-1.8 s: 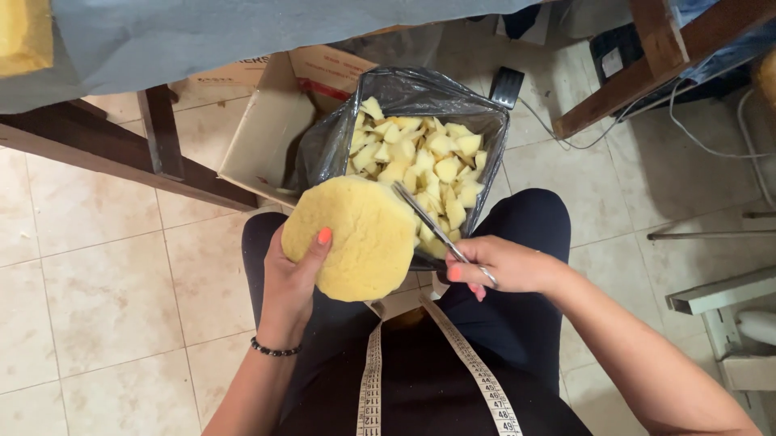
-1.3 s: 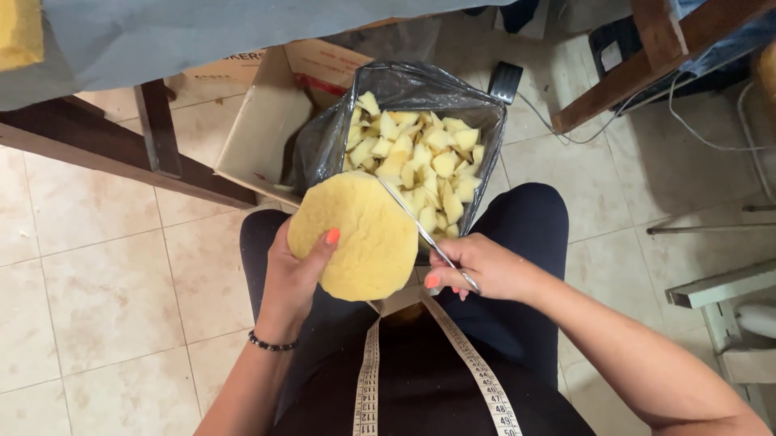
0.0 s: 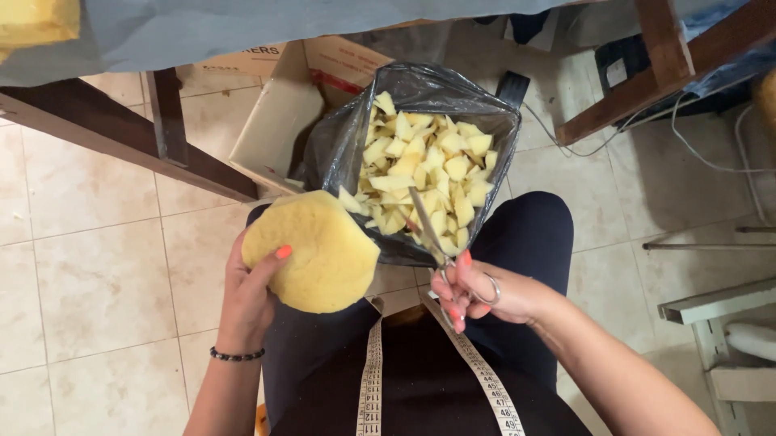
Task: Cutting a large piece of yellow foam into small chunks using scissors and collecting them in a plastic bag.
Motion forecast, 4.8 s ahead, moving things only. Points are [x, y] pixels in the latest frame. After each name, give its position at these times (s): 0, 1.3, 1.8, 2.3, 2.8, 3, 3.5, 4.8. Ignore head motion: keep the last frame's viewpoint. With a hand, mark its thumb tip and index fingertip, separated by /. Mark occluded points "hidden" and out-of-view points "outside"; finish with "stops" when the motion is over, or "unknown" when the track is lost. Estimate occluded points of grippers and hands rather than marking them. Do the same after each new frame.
large rounded yellow foam piece: [312, 252] [374, 233] [328, 230] [405, 286] [399, 285] [392, 283] [405, 222] [397, 238]
metal scissors: [439, 252] [514, 218] [469, 181] [490, 156] [462, 233] [459, 233] [507, 222] [505, 205]
left hand: [287, 247]/[267, 219] [356, 222]/[345, 176] [305, 224]/[290, 174] [408, 272]/[432, 202] [406, 269]/[440, 204] [402, 263]/[434, 201] [407, 198]/[413, 160] [386, 259]/[382, 199]
right hand: [461, 251]/[449, 301] [489, 262]/[484, 250] [442, 218]/[441, 211] [441, 192]/[436, 182] [453, 272]/[466, 275] [452, 267]/[469, 277] [524, 252]/[480, 264] [467, 257]/[475, 254]

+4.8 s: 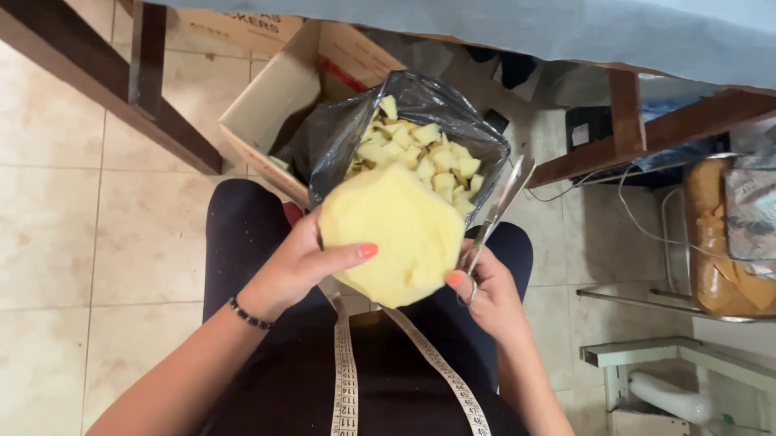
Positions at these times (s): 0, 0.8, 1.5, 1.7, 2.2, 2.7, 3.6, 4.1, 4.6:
large rounded yellow foam piece: [392, 235] [342, 234] [335, 233] [347, 238] [341, 233] [363, 243] [366, 253] [355, 215] [269, 196]
metal scissors: [490, 225] [417, 261] [425, 276] [424, 265] [424, 256] [426, 256] [432, 260] [445, 225] [507, 232]
left hand: [382, 252]/[381, 194] [333, 238]/[326, 212] [319, 233]/[325, 201] [340, 248]/[344, 217] [326, 232]/[330, 208] [347, 238]/[353, 217] [356, 254]/[353, 212] [348, 215]/[338, 180] [253, 224]/[240, 171]
right hand: [446, 267]/[452, 267] [397, 301]/[424, 302] [420, 325]/[420, 303] [408, 308]/[423, 294] [418, 302]/[429, 308] [414, 305]/[433, 302] [406, 313]/[447, 289] [443, 273]/[450, 277] [466, 286]/[470, 276]

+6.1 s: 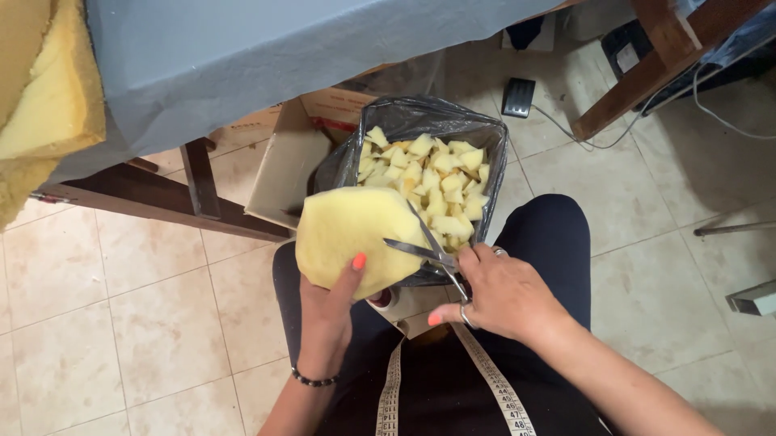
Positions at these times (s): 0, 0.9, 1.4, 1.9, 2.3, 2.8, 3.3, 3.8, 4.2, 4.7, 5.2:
large rounded yellow foam piece: [359, 240] [360, 245] [342, 226] [346, 236] [290, 232] [404, 192] [417, 156] [410, 160] [381, 203] [356, 214] [344, 205]
metal scissors: [441, 258] [438, 246] [447, 184] [426, 178] [440, 165] [458, 183] [541, 163] [516, 174] [470, 146] [475, 164] [501, 133]
left hand: [362, 245]/[332, 226] [364, 260]/[347, 232] [350, 239]/[315, 214] [354, 261]/[316, 227] [298, 252]/[254, 216] [353, 196]/[393, 170] [368, 155]/[395, 135] [358, 149]/[401, 136] [325, 186]/[367, 167] [322, 233]/[342, 209] [296, 229]/[337, 209]
right hand: [426, 319]/[470, 277] [431, 291]/[455, 285] [428, 226]/[425, 200] [418, 211]/[425, 204] [444, 192]/[418, 188] [522, 160]/[422, 200] [589, 187]/[501, 198] [472, 211]/[471, 187] [448, 185]/[453, 176] [455, 200]/[456, 193] [475, 193]/[460, 161]

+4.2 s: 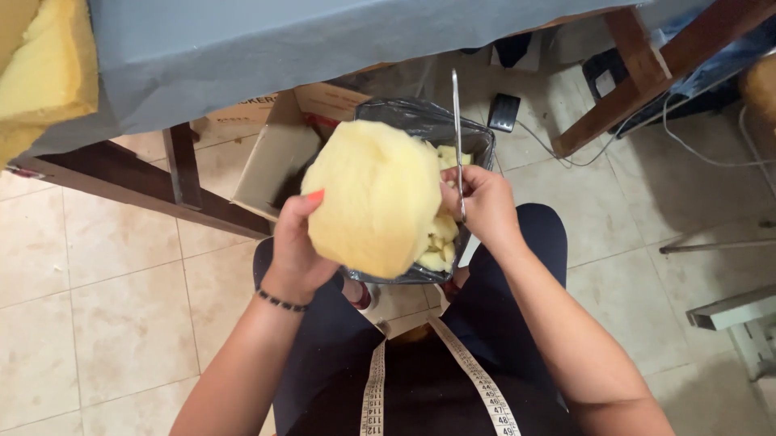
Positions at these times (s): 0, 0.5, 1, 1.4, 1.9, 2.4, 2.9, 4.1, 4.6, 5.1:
large rounded yellow foam piece: [372, 197] [346, 209] [336, 199] [366, 208] [358, 238] [354, 231] [341, 230] [347, 241] [355, 260] [358, 257]
metal scissors: [458, 151] [462, 168] [489, 138] [461, 175] [451, 217] [429, 253] [414, 244] [415, 250] [425, 259] [417, 253]
left hand: [319, 177]/[361, 162] [312, 224]/[332, 204] [286, 219]/[328, 202] [334, 231]/[352, 204] [344, 250]/[317, 201] [352, 240]/[313, 215] [340, 232]/[304, 220] [344, 238]/[316, 229] [348, 263]/[320, 235] [359, 248]/[335, 231]
right hand: [436, 188]/[440, 180] [442, 202]/[443, 195] [462, 194]/[449, 163] [433, 245]/[430, 169] [430, 285]/[439, 235] [406, 307]/[432, 275] [399, 286]/[422, 290] [403, 284]/[423, 293] [419, 314]/[444, 285] [405, 291]/[431, 293]

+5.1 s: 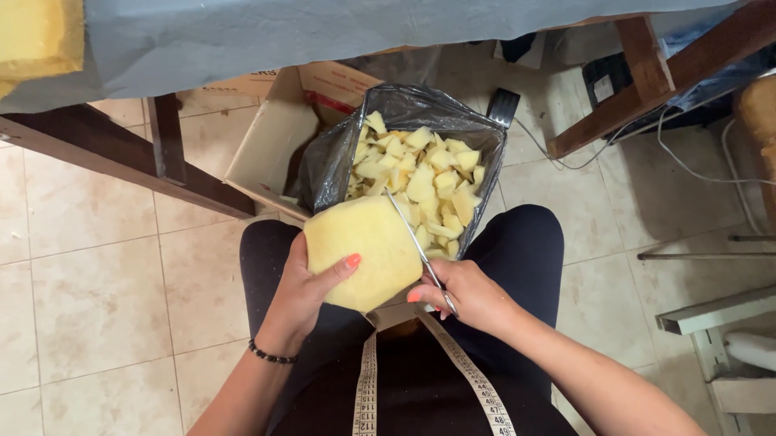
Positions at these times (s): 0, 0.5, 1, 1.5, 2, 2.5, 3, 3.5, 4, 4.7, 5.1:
large rounded yellow foam piece: [363, 253] [355, 260] [367, 256] [359, 255] [369, 261] [371, 249] [372, 253] [373, 245] [289, 231] [605, 201] [559, 218]
metal scissors: [421, 252] [435, 256] [428, 249] [433, 249] [431, 260] [435, 246] [437, 243] [432, 239] [476, 196] [669, 242] [628, 241]
left hand: [366, 246]/[337, 223] [356, 264]/[327, 221] [370, 258]/[343, 212] [361, 258]/[333, 210] [365, 272]/[352, 209] [370, 250]/[350, 202] [376, 258]/[347, 200] [372, 239]/[347, 206] [282, 232]/[252, 202] [453, 244]/[465, 190] [426, 245]/[431, 208]
right hand: [407, 291]/[432, 294] [431, 316]/[457, 286] [421, 295]/[449, 286] [432, 290]/[459, 288] [435, 318]/[455, 278] [431, 286]/[457, 286] [426, 307]/[465, 258] [423, 276]/[447, 276] [480, 251]/[463, 245] [635, 247]/[634, 263] [605, 246]/[593, 244]

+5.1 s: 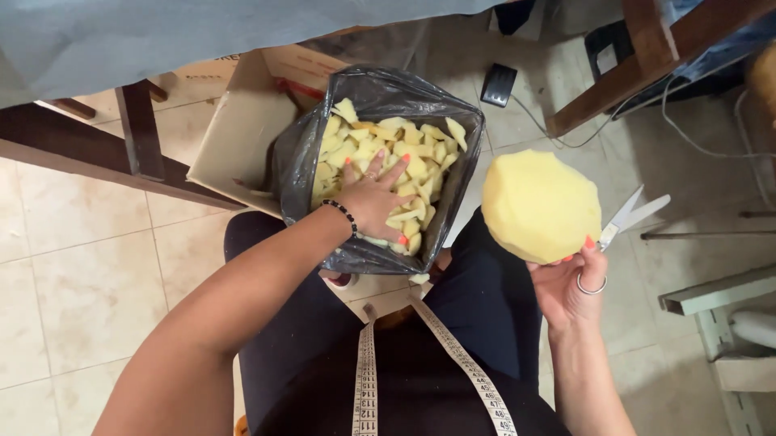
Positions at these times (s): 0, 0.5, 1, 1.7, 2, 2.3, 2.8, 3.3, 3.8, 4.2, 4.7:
large rounded yellow foam piece: [541, 207] [527, 211] [526, 214] [527, 210] [518, 206] [496, 199] [337, 238] [356, 94] [360, 104] [313, 212] [322, 253]
metal scissors: [612, 230] [602, 225] [603, 225] [611, 231] [603, 225] [587, 209] [453, 217] [424, 212] [409, 194] [432, 262] [392, 259]
left hand: [402, 239]/[409, 199] [392, 235]/[404, 200] [386, 235]/[385, 210] [385, 239]/[392, 186] [393, 200]/[396, 162] [372, 165]/[340, 189] [321, 249]/[301, 196] [332, 96]/[322, 88] [337, 111]/[323, 99] [304, 224]/[276, 186] [317, 256]/[297, 224]
right hand: [588, 236]/[575, 234] [579, 233]/[561, 209] [579, 239]/[559, 207] [579, 249]/[566, 237] [573, 241]/[555, 236] [547, 238]/[538, 233] [431, 297]/[424, 248] [360, 258]/[378, 224] [369, 212]/[377, 208] [397, 301]/[410, 251] [371, 309]/[396, 294]

